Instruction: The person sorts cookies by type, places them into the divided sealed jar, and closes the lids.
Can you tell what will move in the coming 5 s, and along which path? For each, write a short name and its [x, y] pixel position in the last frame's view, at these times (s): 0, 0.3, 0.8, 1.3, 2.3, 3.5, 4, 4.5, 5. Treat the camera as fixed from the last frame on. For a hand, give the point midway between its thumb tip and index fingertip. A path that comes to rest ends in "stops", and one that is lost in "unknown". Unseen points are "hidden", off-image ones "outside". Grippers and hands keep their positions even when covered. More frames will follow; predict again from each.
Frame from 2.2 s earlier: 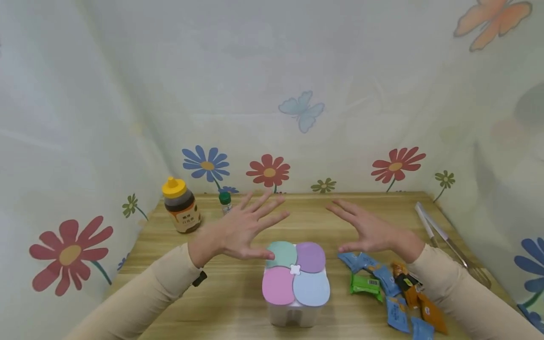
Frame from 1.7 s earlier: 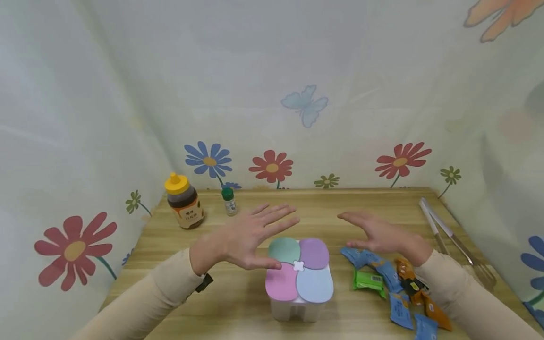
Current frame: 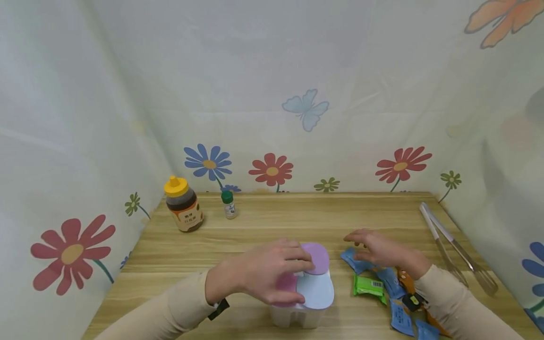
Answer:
light blue jar lid: [316, 291] [316, 291] [316, 291] [318, 292] [318, 291] [313, 277] [311, 272] [311, 268] [310, 266]
left hand: [302, 283] [304, 288] [307, 295] [312, 295] [310, 296] [309, 273] [307, 274] [297, 277] [296, 276]

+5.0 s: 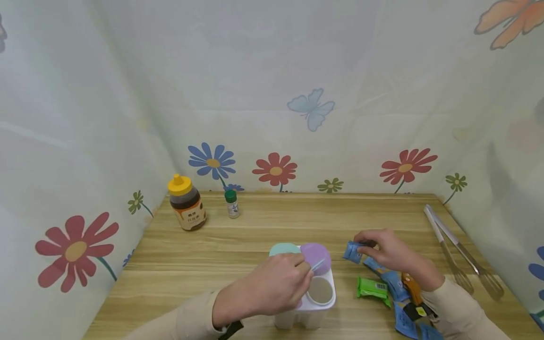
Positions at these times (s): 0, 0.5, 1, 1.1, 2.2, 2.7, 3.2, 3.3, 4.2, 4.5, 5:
blue cookie packet: [354, 252] [353, 252] [348, 254] [347, 255] [337, 270] [327, 276] [322, 281] [320, 282] [318, 287] [319, 289] hidden
right hand: [346, 246] [348, 246] [346, 250] [346, 251] [340, 266] [333, 271] [325, 275] [323, 275] [318, 283] [321, 285] [322, 295]

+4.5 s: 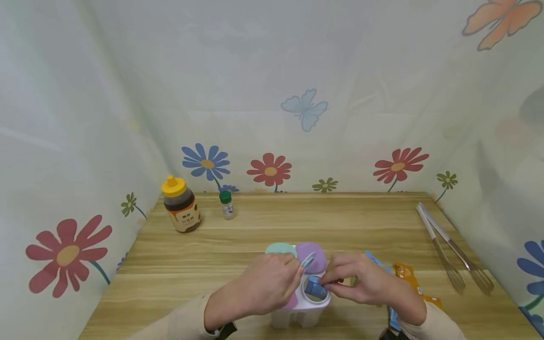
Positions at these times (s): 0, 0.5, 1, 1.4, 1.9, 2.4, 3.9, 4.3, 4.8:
right hand: [318, 284] [319, 294] [324, 280] [331, 263] [342, 251] [346, 246] [353, 244] [355, 246] [356, 249]

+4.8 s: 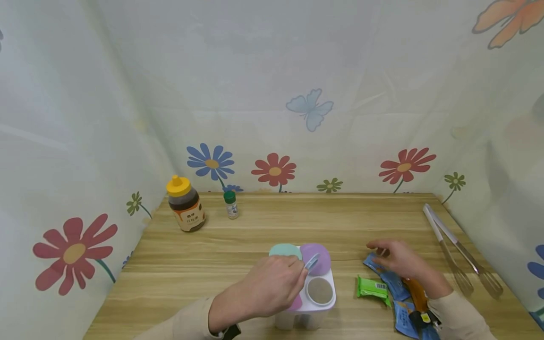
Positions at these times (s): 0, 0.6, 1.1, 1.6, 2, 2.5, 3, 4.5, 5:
blue cookie packet: [374, 263] [374, 263] [374, 263] [375, 265] [376, 265] [377, 262] [376, 261] [369, 250] [365, 248]
right hand: [361, 251] [363, 258] [362, 258] [364, 261] [366, 261] [366, 257] [366, 256] [363, 244] [360, 243]

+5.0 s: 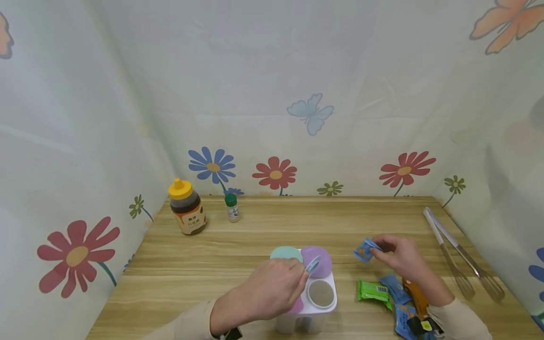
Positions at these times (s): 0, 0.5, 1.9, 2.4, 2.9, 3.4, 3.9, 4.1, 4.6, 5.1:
blue cookie packet: [366, 250] [363, 249] [357, 256] [355, 258] [347, 264] [341, 267] [332, 274] [329, 276] [323, 283] [322, 289]
right hand: [361, 246] [359, 245] [357, 252] [356, 256] [349, 259] [343, 263] [335, 270] [333, 271] [326, 278] [325, 281]

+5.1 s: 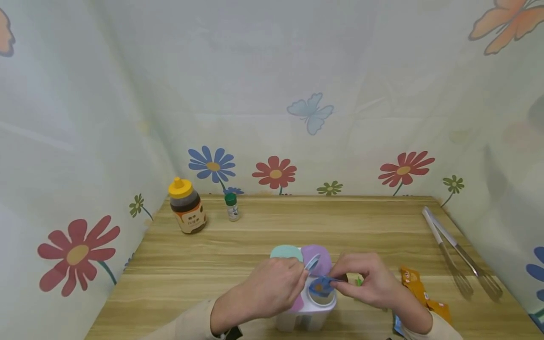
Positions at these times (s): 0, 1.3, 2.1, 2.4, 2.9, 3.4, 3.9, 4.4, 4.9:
blue cookie packet: [321, 287] [320, 292] [314, 298] stops
right hand: [324, 280] [321, 284] [324, 291] [327, 289] [333, 280] [340, 274] [347, 267] [356, 266] [361, 265]

